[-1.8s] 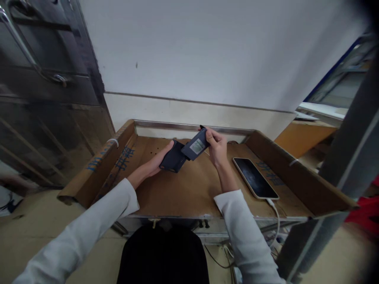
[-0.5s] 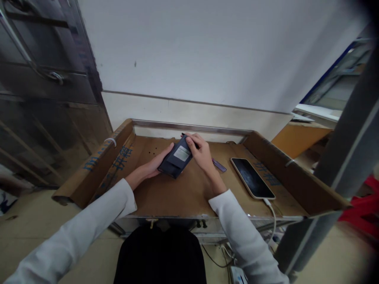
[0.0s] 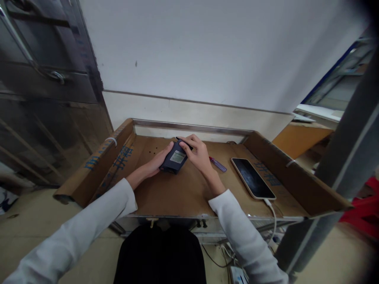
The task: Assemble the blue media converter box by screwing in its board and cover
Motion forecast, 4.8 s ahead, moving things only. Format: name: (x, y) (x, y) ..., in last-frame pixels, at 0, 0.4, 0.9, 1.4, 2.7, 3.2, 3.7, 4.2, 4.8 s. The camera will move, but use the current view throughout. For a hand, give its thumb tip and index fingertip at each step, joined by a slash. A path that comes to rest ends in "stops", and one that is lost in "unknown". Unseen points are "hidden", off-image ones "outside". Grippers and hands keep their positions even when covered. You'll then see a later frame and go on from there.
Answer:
dark blue media converter base with label: (176, 157) (172, 157) (173, 158) (179, 155) (177, 158) (177, 158) (177, 158) (177, 158) (186, 165)
dark blue vented converter cover: (172, 161) (171, 157) (173, 155) (179, 150) (180, 153) (180, 153) (180, 153) (180, 153) (186, 163)
purple and red screwdriver: (216, 163) (216, 163) (216, 163) (216, 163) (217, 150) (172, 152) (170, 153) (177, 152) (206, 141)
tiny black screw: hidden hidden hidden hidden hidden (156, 142) (156, 143) (160, 143) (188, 125)
left hand: (173, 141)/(181, 150) (170, 139)/(179, 145) (170, 141)/(177, 148) (174, 156)/(174, 146) (160, 155)/(159, 156) (155, 143)/(155, 143) (157, 144)/(157, 145) (157, 143)/(161, 140) (177, 174)/(183, 170)
right hand: (179, 144)/(174, 138) (177, 147)/(169, 138) (180, 151)/(173, 142) (194, 145)/(188, 151) (211, 150)/(212, 149) (179, 162)/(178, 158) (178, 163)/(176, 159) (184, 160)/(182, 156) (203, 146)/(206, 144)

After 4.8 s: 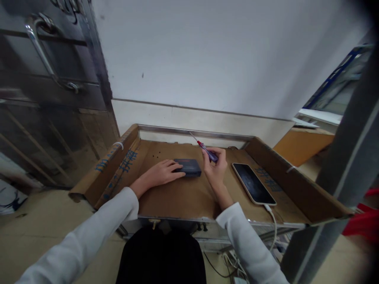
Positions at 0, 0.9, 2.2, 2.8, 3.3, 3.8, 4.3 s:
purple and red screwdriver: (204, 148) (201, 144) (175, 142) stops
tiny black screw: (189, 132) (180, 157) (176, 159) stops
left hand: (179, 177)/(185, 174) (179, 173)/(180, 158) (181, 172)/(178, 164) stops
right hand: (204, 152)/(206, 150) (208, 137)/(207, 139) (178, 138)/(178, 134) (177, 136)/(181, 135) (181, 132)/(179, 135) (169, 125)/(185, 133) (174, 136)/(183, 138)

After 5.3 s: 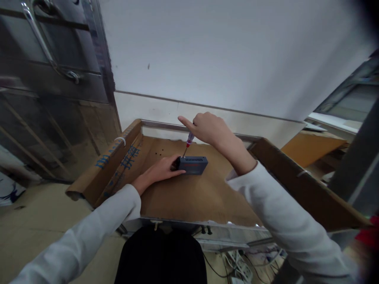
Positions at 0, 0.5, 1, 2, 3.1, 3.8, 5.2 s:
purple and red screwdriver: (189, 140) (189, 141) (187, 141) (188, 141) (186, 140) (186, 141) (225, 144)
left hand: (186, 172)/(183, 162) (186, 172)/(183, 162) (185, 172)/(183, 162) (185, 172)/(184, 162) (186, 172)/(184, 162) (185, 172)/(184, 162) (166, 153)/(166, 154)
right hand: (180, 121)/(194, 133) (182, 130)/(189, 136) (189, 135)/(186, 134) (187, 138)/(191, 135) (181, 131)/(188, 134) (186, 138)/(189, 139) (232, 143)/(231, 143)

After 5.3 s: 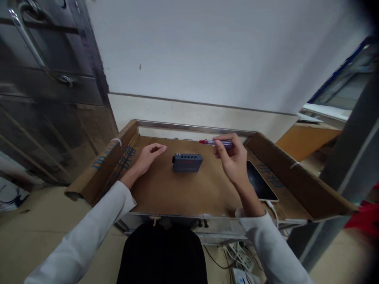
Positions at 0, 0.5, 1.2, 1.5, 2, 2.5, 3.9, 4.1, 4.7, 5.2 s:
purple and red screwdriver: (209, 142) (191, 147) (185, 147) (176, 151) (177, 150) (194, 142) (207, 140) stops
tiny black screw: (166, 147) (167, 146) (165, 145) (162, 143) (163, 144) (174, 149) (199, 155) stops
left hand: (165, 149)/(165, 150) (164, 147)/(161, 143) (163, 147)/(159, 145) (161, 145)/(157, 146) (163, 147)/(155, 148) (175, 155)/(173, 150) (177, 164)/(182, 154) stops
right hand: (216, 142)/(215, 141) (199, 150)/(197, 147) (190, 150)/(188, 147) (180, 158)/(174, 154) (181, 156)/(178, 153) (199, 137)/(201, 139) (201, 124)/(211, 131) (207, 135)/(208, 132) (196, 123)/(210, 133) (200, 133)/(204, 135)

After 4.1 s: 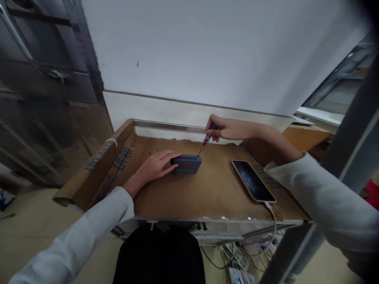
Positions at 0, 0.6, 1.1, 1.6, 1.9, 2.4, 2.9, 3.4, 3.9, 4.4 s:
purple and red screwdriver: (206, 140) (205, 140) (204, 141) (205, 140) (205, 140) (203, 141) (204, 140) (205, 141) (202, 141) (222, 140)
right hand: (206, 135)/(207, 133) (195, 123)/(210, 134) (200, 133)/(204, 135) (198, 131)/(206, 134) (207, 138)/(204, 137) (194, 130)/(206, 138) (203, 133)/(203, 133) (196, 126)/(210, 132) (201, 136)/(208, 137) (229, 136)/(232, 149)

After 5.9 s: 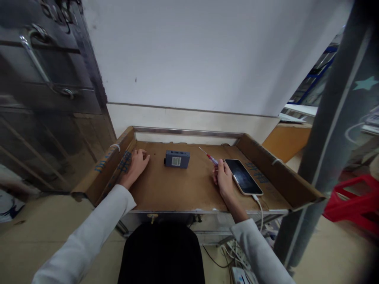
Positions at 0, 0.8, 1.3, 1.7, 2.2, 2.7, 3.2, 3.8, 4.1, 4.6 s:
purple and red screwdriver: (211, 159) (197, 156) (187, 159) (186, 159) (187, 158) (186, 159) (186, 147) (175, 139) (173, 139) (169, 139)
left hand: (149, 154)/(148, 154) (160, 156)/(160, 155) (165, 159)/(160, 154) (164, 158)/(160, 155) (165, 159)/(161, 157) (166, 159)/(164, 158) (170, 162)/(166, 150) (170, 162)/(170, 148) stops
right hand: (220, 159)/(217, 167) (206, 160)/(205, 157) (197, 161)/(193, 158) (195, 159)/(192, 158) (196, 160)/(193, 158) (196, 158)/(193, 158) (192, 140)/(195, 140) (176, 131)/(178, 131) (171, 130)/(174, 130) (166, 125)/(163, 127)

